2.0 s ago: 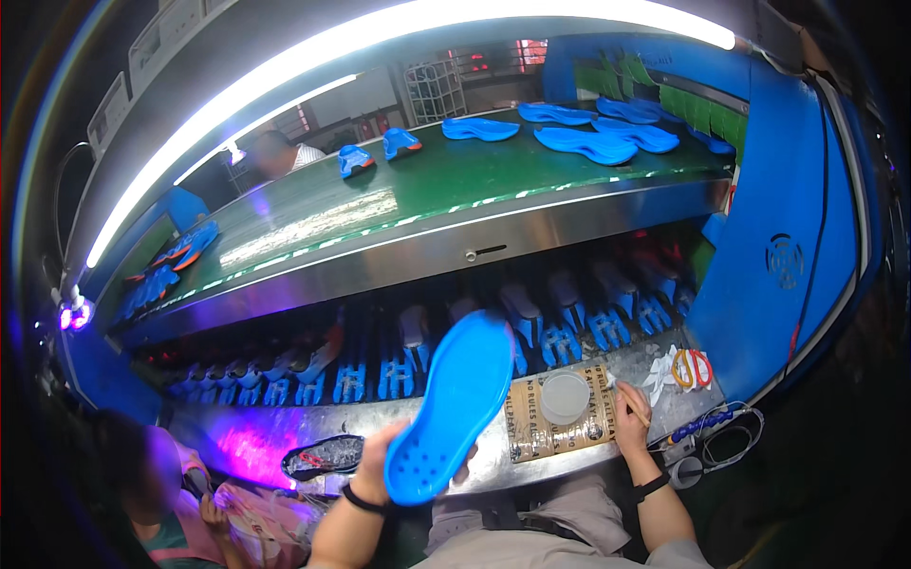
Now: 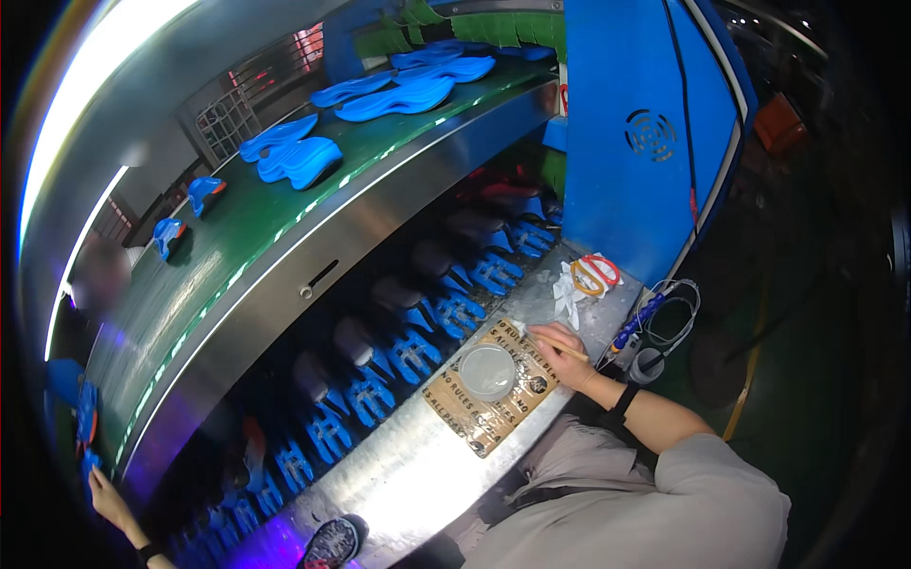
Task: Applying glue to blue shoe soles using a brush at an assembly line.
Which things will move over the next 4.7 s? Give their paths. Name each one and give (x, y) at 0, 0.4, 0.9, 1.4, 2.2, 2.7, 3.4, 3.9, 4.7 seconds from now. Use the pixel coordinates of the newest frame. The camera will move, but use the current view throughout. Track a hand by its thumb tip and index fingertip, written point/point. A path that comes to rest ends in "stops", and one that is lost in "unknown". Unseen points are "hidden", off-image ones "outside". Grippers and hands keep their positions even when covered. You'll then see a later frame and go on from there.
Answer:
wooden-handled glue brush: (555, 343) (559, 335) (519, 354) (528, 373) (500, 421) (503, 428) (517, 462) (536, 370) (547, 344)
blue shoe sole: (90, 458) (99, 480) (432, 531) (444, 501) (455, 498) (449, 495) (432, 500) (387, 500) (213, 210)
right hand: (539, 343)/(533, 329) (541, 338)/(536, 327) (506, 367)/(507, 366) (504, 391)/(496, 385) (480, 438)/(471, 432) (485, 449)/(477, 445) (499, 486)/(490, 486) (517, 382)/(504, 373) (535, 345)/(529, 336)

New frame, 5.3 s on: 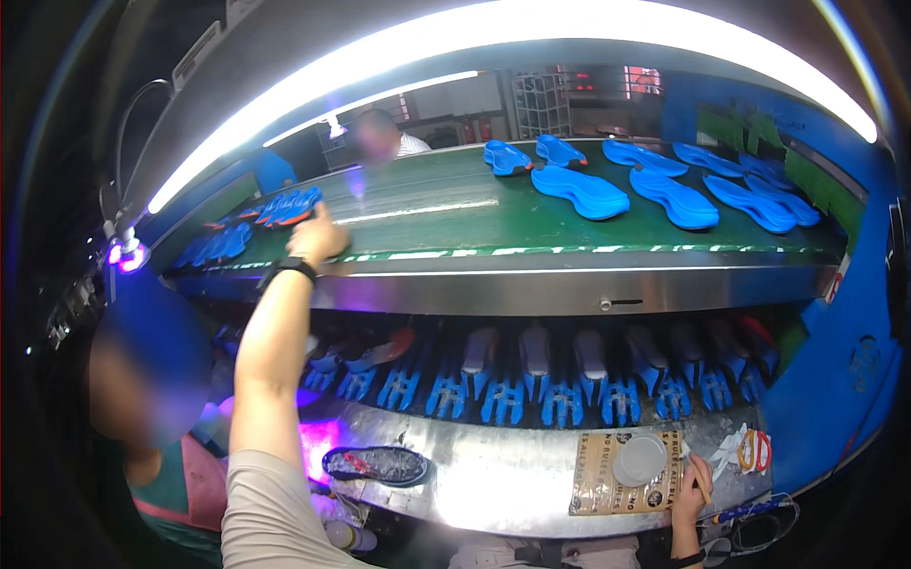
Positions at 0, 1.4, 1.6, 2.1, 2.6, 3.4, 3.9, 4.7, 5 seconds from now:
wooden-handled glue brush: (697, 475) (690, 476) (695, 472) (673, 461) (693, 481) (609, 507) (599, 511) (590, 539) (581, 530)
blue shoe sole: (298, 208) (292, 216) (299, 233) (323, 318) (466, 490) (509, 497) (512, 499) (487, 483) (495, 485)
left hand: (340, 231)/(320, 205) (265, 222)/(261, 227) (269, 236)/(265, 256) (334, 366)/(339, 350) (430, 502)/(475, 493) (496, 549)/(505, 488) (497, 554)/(510, 491) (481, 547)/(484, 475) (488, 553)/(487, 476)
right hand: (691, 471)/(692, 460) (683, 469)/(686, 459) (685, 466)/(688, 457) (660, 463)/(658, 462) (670, 473)/(670, 463) (587, 508)/(584, 495) (575, 514)/(573, 505) (561, 543)/(557, 537) (557, 527)/(555, 516)

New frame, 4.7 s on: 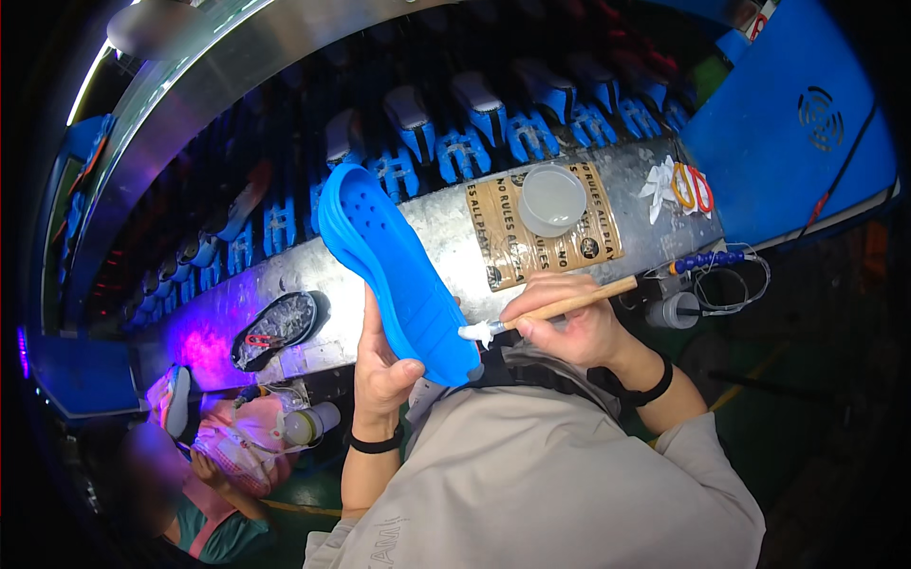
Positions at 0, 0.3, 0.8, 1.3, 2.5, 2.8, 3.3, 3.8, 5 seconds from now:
wooden-handled glue brush: (555, 307) (538, 298) (553, 313) (545, 324) (640, 220) (633, 225) (633, 227) (629, 224) (613, 214)
blue shoe sole: (399, 276) (409, 274) (393, 269) (384, 270) outside stops
blue shoe sole: hidden hidden hidden hidden hidden (72, 211) (75, 217) (77, 216) (324, 365)
left hand: (424, 366)/(389, 267) (437, 371)/(391, 266) (430, 368)/(379, 262) (414, 364)/(369, 262) (140, 59)/(155, 61) (83, 198)/(77, 199) (71, 223)/(77, 227) (74, 231)/(78, 235) (221, 300)/(244, 282)
right hand: (520, 323)/(511, 316) (505, 302)/(496, 287) (510, 329)/(504, 321) (507, 332)/(499, 325) (628, 209)/(624, 196) (626, 213)/(623, 200) (620, 212)/(618, 198) (615, 211)/(614, 197) (580, 205)/(578, 192)

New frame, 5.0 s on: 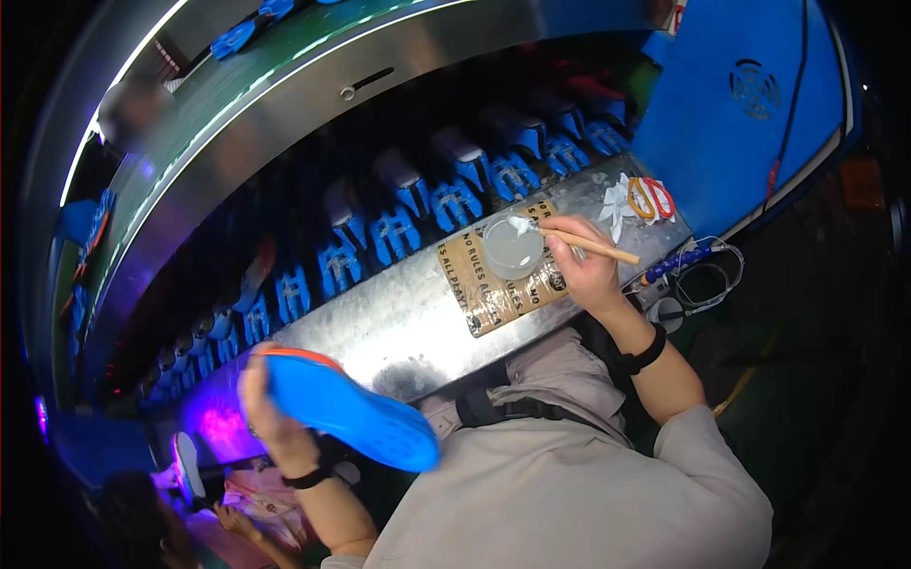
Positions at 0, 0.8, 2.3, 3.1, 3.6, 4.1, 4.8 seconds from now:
wooden-handled glue brush: (576, 240) (501, 321) (524, 344) (594, 250) (595, 252) (595, 263) (582, 258)
blue shoe sole: (349, 410) (420, 380) (378, 370) (260, 120) (255, 41) stops
blue shoe sole: hidden hidden hidden hidden hidden (89, 250) (73, 231)
left hand: (250, 361)/(268, 344) (408, 407)/(420, 365) (356, 388)/(383, 356) (168, 176)/(259, 125) (141, 143)/(144, 145) (102, 267)/(100, 268) (86, 243)/(89, 255)
right hand: (547, 239)/(544, 228) (475, 335)/(466, 325) (499, 365)/(483, 359) (579, 243)/(575, 230) (580, 245)/(576, 232) (580, 255)/(577, 245) (569, 251)/(566, 237)

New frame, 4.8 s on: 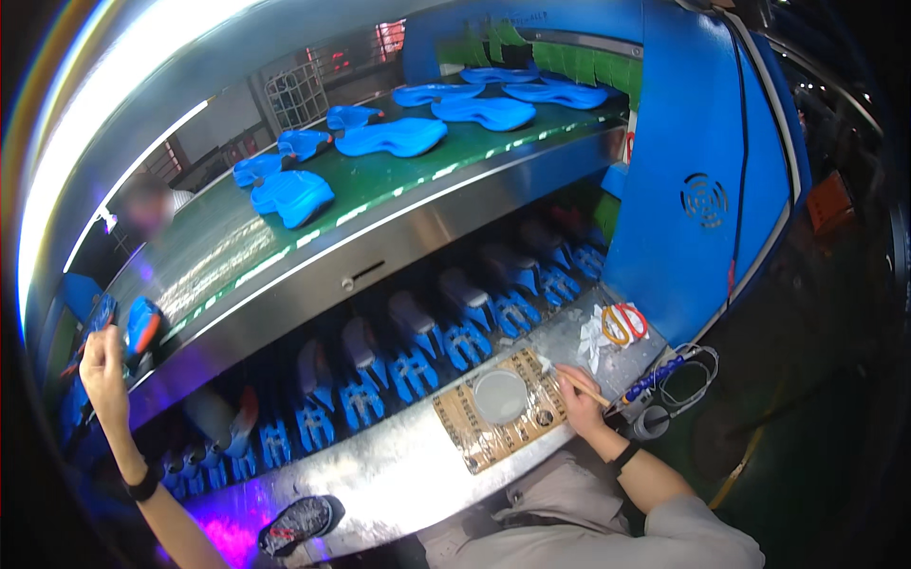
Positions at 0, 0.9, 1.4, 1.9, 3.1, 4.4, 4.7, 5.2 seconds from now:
wooden-handled glue brush: (575, 383) (543, 382) (490, 444) (486, 464) (492, 502) (582, 398) (508, 490) (521, 492)
blue shoe sole: (101, 316) (408, 489) (408, 479) (413, 485) (380, 479) (355, 429) (375, 452) (370, 457)
left hand: (115, 335)/(117, 346) (379, 519)/(421, 495) (421, 540)/(412, 478) (423, 550)/(414, 484) (419, 555)/(378, 482) (371, 528)/(364, 442) (405, 534)/(373, 461) (401, 537)/(384, 467)
right hand: (563, 379)/(560, 368) (521, 393)/(520, 391) (468, 459)/(459, 450) (465, 472)/(456, 467) (466, 511)/(458, 505) (571, 400)/(561, 388) (483, 500)/(470, 492) (497, 504)/(484, 496)

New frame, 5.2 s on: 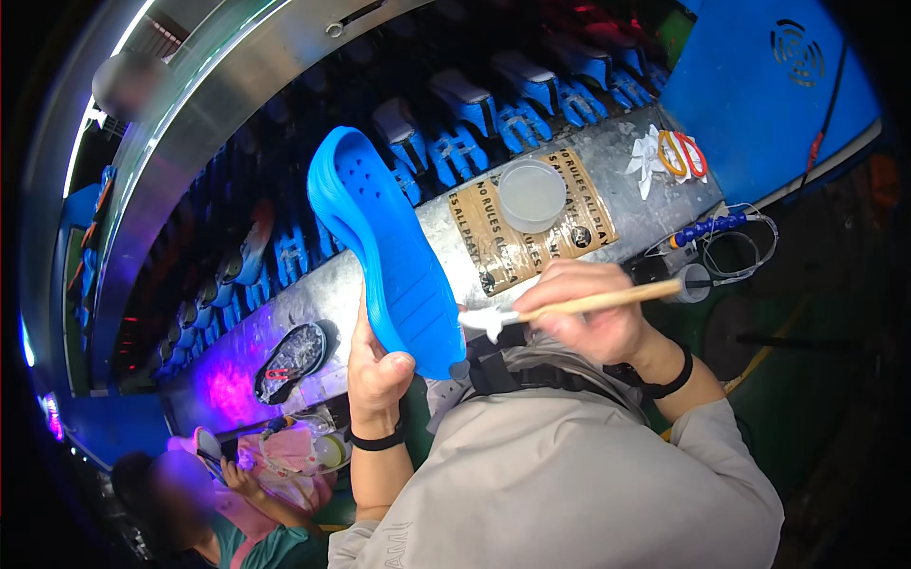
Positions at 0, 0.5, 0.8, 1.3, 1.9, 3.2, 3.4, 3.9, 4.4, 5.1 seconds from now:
wooden-handled glue brush: (576, 306) (631, 208) (621, 206) (624, 208) (633, 220) (575, 201) (529, 250) (513, 294) (510, 268) (509, 322)
blue shoe sole: (386, 253) (421, 241) outside outside stops
blue shoe sole: hidden hidden hidden (71, 288) (74, 285) (419, 352) (417, 342) (411, 344) (411, 346) hidden
left hand: (412, 357)/(401, 260) (323, 361)/(407, 249) (127, 44)/(204, 3) (102, 196)/(89, 205) (82, 294)/(85, 302) (407, 388)/(428, 331) (406, 377)/(416, 322) (401, 378)/(414, 320) (397, 386)/(414, 324) unknown
right hand: (543, 318)/(528, 304) (616, 198)/(613, 185) (610, 203)/(605, 188) (613, 200)/(607, 188) (610, 201)/(607, 188) (540, 208)/(536, 200) (500, 262)/(487, 251) (481, 309)/(470, 301) (477, 281)/(466, 268) (475, 347)/(462, 341)

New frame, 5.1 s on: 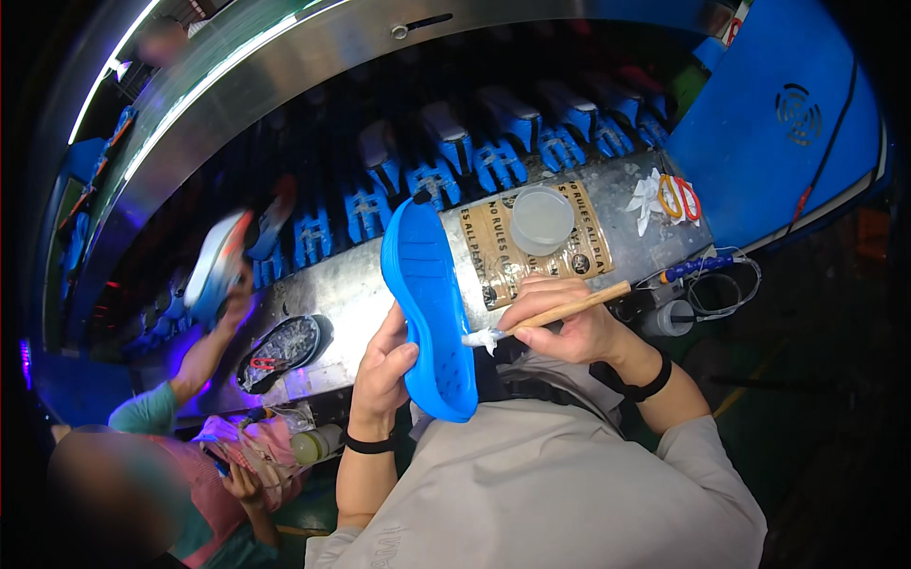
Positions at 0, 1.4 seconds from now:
wooden-handled glue brush: (552, 314) (628, 246)
right hand: (519, 335)/(508, 328) (610, 233)/(607, 222)

